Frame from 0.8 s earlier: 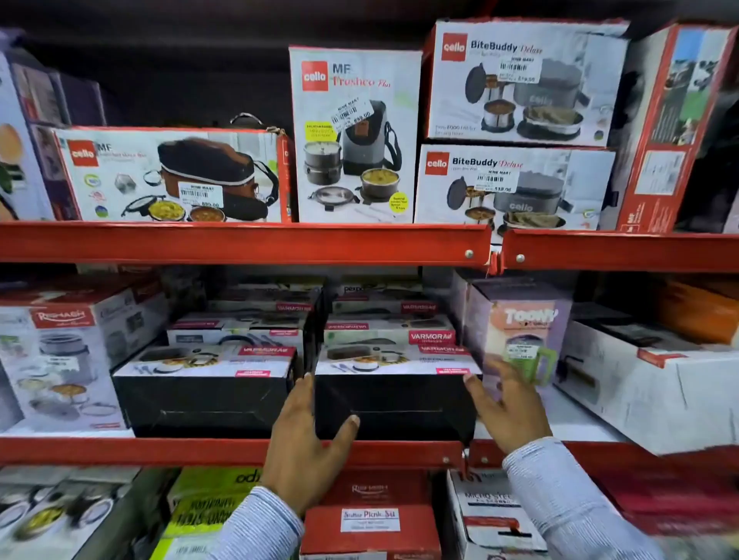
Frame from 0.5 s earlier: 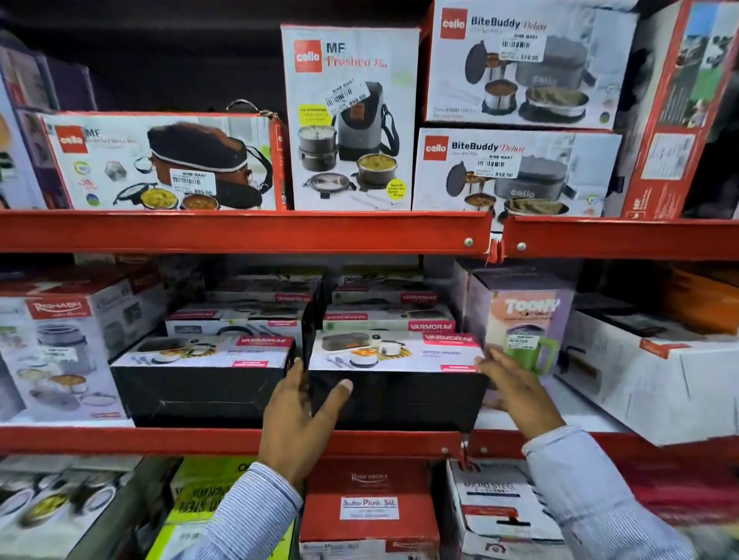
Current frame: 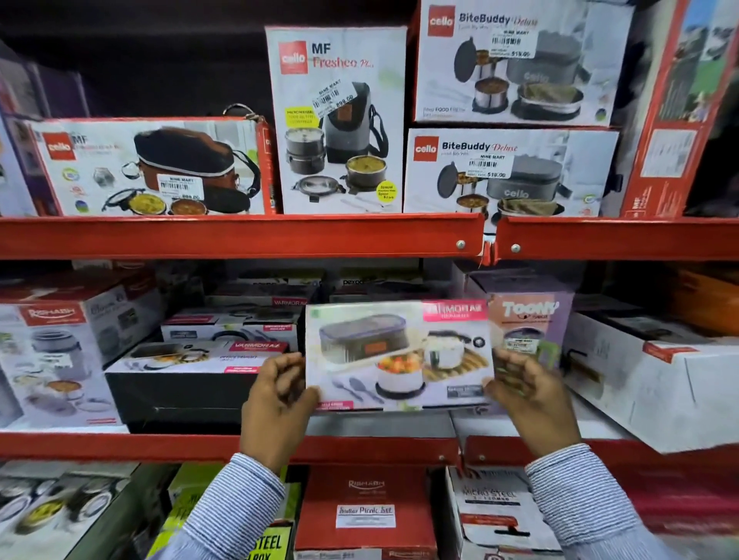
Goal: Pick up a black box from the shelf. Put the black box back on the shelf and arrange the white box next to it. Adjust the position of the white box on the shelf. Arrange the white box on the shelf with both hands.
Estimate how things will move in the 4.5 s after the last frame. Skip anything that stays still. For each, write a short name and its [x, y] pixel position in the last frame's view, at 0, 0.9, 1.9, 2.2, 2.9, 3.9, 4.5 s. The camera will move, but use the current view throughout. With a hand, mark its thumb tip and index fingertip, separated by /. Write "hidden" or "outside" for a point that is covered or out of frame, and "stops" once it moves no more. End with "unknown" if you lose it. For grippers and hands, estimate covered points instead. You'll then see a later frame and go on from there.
black and white Varmora lunch box carton: [398, 356] [397, 387] stops
black and white Varmora lunch box carton: [192, 387] [192, 387] [145, 382] [183, 354] [207, 386] stops
left hand: [319, 396]/[305, 368] [271, 444]/[252, 384] [47, 349]/[84, 380] [103, 380]/[102, 356] [137, 416]/[133, 383] [173, 421]/[181, 411] [346, 416]/[304, 379]
right hand: [483, 386]/[489, 360] [393, 421]/[402, 379] [252, 354]/[265, 364] [264, 375]/[283, 360] [267, 420]/[294, 392] [367, 446]/[372, 418] [451, 435]/[479, 401]

